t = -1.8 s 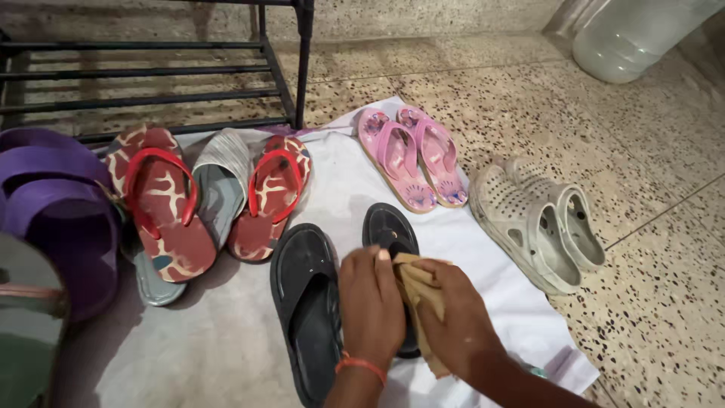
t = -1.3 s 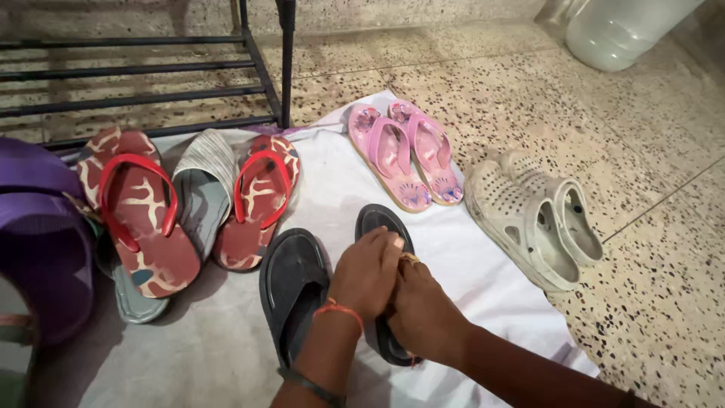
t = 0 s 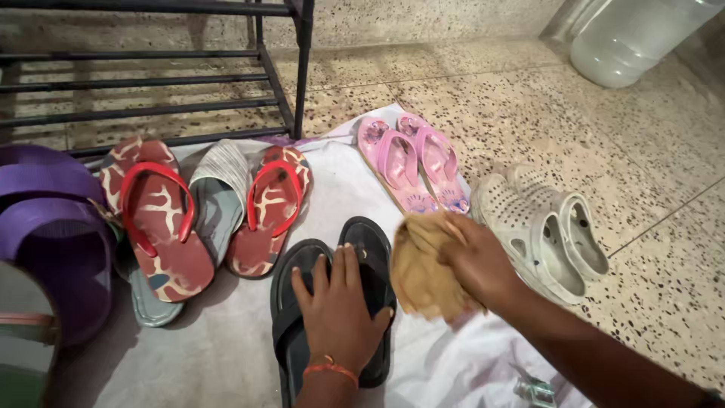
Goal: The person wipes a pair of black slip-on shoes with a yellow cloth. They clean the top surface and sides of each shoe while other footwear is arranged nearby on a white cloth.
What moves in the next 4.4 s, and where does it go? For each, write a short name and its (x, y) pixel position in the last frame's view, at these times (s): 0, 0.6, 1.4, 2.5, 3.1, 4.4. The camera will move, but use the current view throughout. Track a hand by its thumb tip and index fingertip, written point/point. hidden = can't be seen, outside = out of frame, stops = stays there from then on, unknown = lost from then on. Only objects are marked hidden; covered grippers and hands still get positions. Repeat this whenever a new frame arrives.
yellow cloth: (424, 270) (393, 273) (398, 213) (344, 259) (346, 272) (420, 277)
black flip-flop: (373, 289) (370, 292) (379, 291) (381, 300) (381, 305) (369, 287)
left hand: (387, 315)/(346, 243) (390, 319)/(336, 256) (391, 319)/(337, 260) (386, 332)/(369, 295) (389, 326)/(371, 295) (389, 334)/(350, 286)
right hand: (445, 250)/(447, 213) (396, 293)/(386, 255) (422, 230)/(397, 225) (371, 264)/(349, 259) (361, 277)/(355, 280) (419, 264)/(414, 255)

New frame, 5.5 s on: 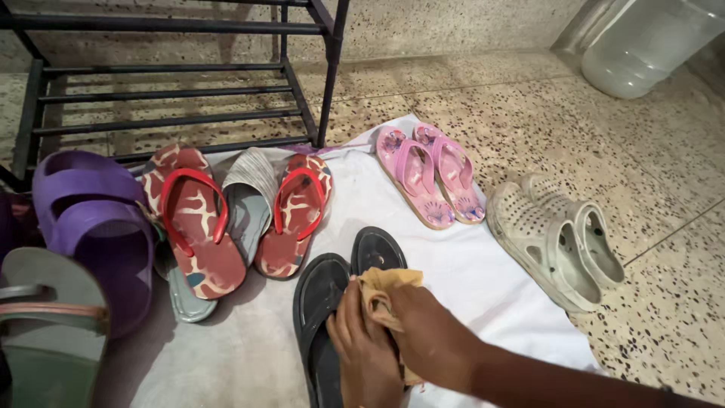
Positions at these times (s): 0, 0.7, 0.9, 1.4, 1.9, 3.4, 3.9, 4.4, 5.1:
yellow cloth: (387, 297) (382, 298) (383, 294) (414, 342) (409, 241) (376, 218) (395, 217) (375, 217) (398, 292)
black flip-flop: (379, 258) (378, 260) (378, 258) (380, 268) (381, 277) (381, 273) (381, 269) (382, 272) (380, 297)
left hand: (387, 322)/(365, 288) (395, 331)/(371, 290) (396, 335)/(374, 291) (385, 336)/(358, 297) (418, 339)/(362, 280) (425, 341)/(391, 288) (425, 340)/(394, 294) (427, 341)/(395, 295) (355, 254)/(357, 230)
right hand: (381, 324)/(377, 308) (389, 359)/(381, 302) (387, 350)/(376, 298) (409, 332)/(401, 319) (409, 237)/(393, 217) (391, 226)/(380, 221) (409, 248)/(396, 225) (390, 239)/(375, 224) (396, 267)/(381, 258)

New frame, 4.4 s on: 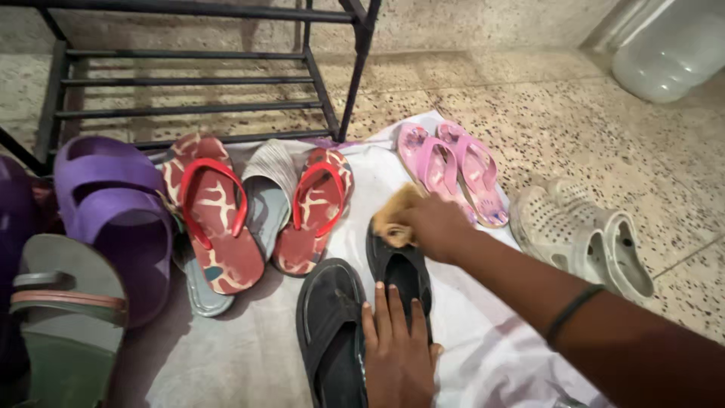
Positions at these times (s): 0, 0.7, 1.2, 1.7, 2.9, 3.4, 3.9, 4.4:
yellow cloth: (395, 216) (419, 297) (406, 306) (414, 296) (382, 283) (422, 252) (390, 242) (373, 245)
black flip-flop: (401, 274) (400, 301) (399, 272) (401, 292) (385, 323) (388, 303) (391, 306) (391, 309)
left hand: (446, 349)/(413, 299) (376, 255)/(378, 231) (397, 268)/(390, 245) (386, 270)/(389, 245) (380, 301)/(356, 257) (376, 305)/(352, 254) (379, 314)/(354, 260) (381, 314)/(356, 262)
right hand: (410, 241)/(394, 224) (418, 271)/(402, 261) (420, 331)/(396, 300) (450, 333)/(421, 295) (378, 303)/(372, 252) (443, 277)/(415, 244) (414, 264)/(392, 239) (404, 262)/(369, 231)

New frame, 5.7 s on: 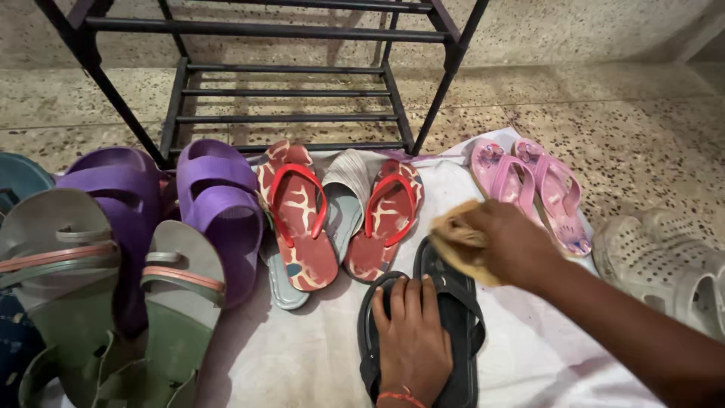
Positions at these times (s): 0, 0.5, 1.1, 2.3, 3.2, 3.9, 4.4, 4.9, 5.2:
yellow cloth: (461, 241) (479, 287) (442, 250) (469, 260) (433, 244) (498, 293) (466, 303) (447, 238) (442, 241)
right hand: (473, 253)/(460, 223) (501, 294)/(488, 285) (471, 283)/(429, 243) (478, 251)/(464, 228) (459, 262)/(434, 237) (505, 305)/(494, 291) (487, 324)/(459, 293) (474, 266)/(442, 235) (465, 257)/(443, 249)

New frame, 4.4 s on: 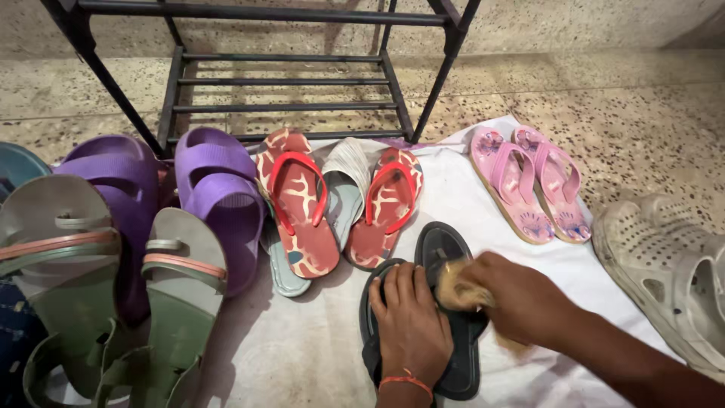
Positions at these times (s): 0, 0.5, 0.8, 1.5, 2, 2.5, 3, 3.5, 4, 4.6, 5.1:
yellow cloth: (463, 288) (446, 224) (441, 227) (494, 287) (438, 225) (493, 282) (451, 283) (483, 301) (451, 310) (454, 287) (460, 291)
black flip-flop: (457, 317) (453, 308) (454, 309) (456, 310) (457, 311) (454, 310) (456, 323) (455, 318) (448, 294) (442, 276) (445, 278)
left hand: (440, 308)/(417, 266) (439, 308)/(419, 264) (439, 310)/(420, 268) (440, 311)/(420, 269) (441, 312)/(420, 267) (440, 311)/(420, 266) (442, 314)/(426, 270) (439, 297)/(429, 265) (432, 292)/(431, 272) (446, 296)/(432, 265) (446, 297)/(432, 265)
right hand: (484, 309)/(457, 279) (472, 252)/(441, 221) (463, 243)/(442, 235) (503, 295)/(497, 293) (469, 248)/(439, 231) (512, 288)/(490, 284) (466, 311)/(456, 269) (500, 317)/(479, 281) (453, 337)/(447, 300) (457, 335)/(445, 291) (471, 357)/(453, 308)

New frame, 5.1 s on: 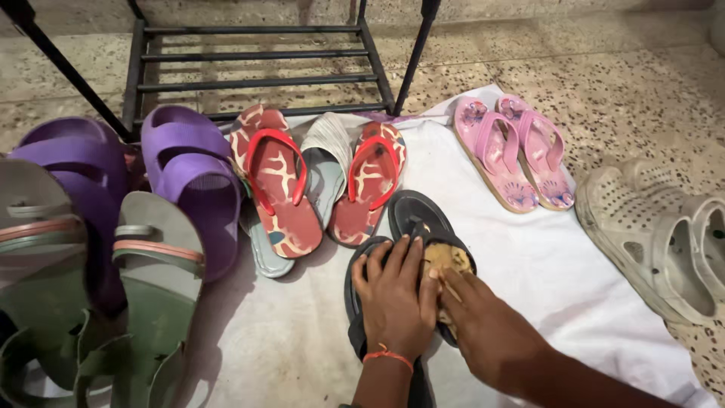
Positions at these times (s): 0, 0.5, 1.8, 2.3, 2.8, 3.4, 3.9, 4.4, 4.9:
yellow cloth: (446, 264) (446, 261) (432, 248) (468, 207) (458, 183) (467, 201) (457, 233) (434, 212) (474, 254)
black flip-flop: (431, 252) (429, 248) (441, 294) (441, 288) (440, 286) (439, 286) (442, 287) stops
left hand: (432, 271)/(417, 240) (433, 272)/(419, 240) (421, 277)/(412, 252) (417, 273)/(413, 253) (417, 272)/(414, 258) (415, 275)/(410, 257) (417, 274)/(411, 257) (416, 272)/(411, 257) (417, 282)/(409, 254)
right hand: (459, 329)/(440, 282) (451, 316)/(435, 276) (443, 274)/(430, 245) (484, 229)/(465, 206) (469, 205)/(447, 193) (490, 216)/(472, 225) (475, 248)/(443, 229) (452, 233)/(416, 208) (493, 266)/(463, 259)

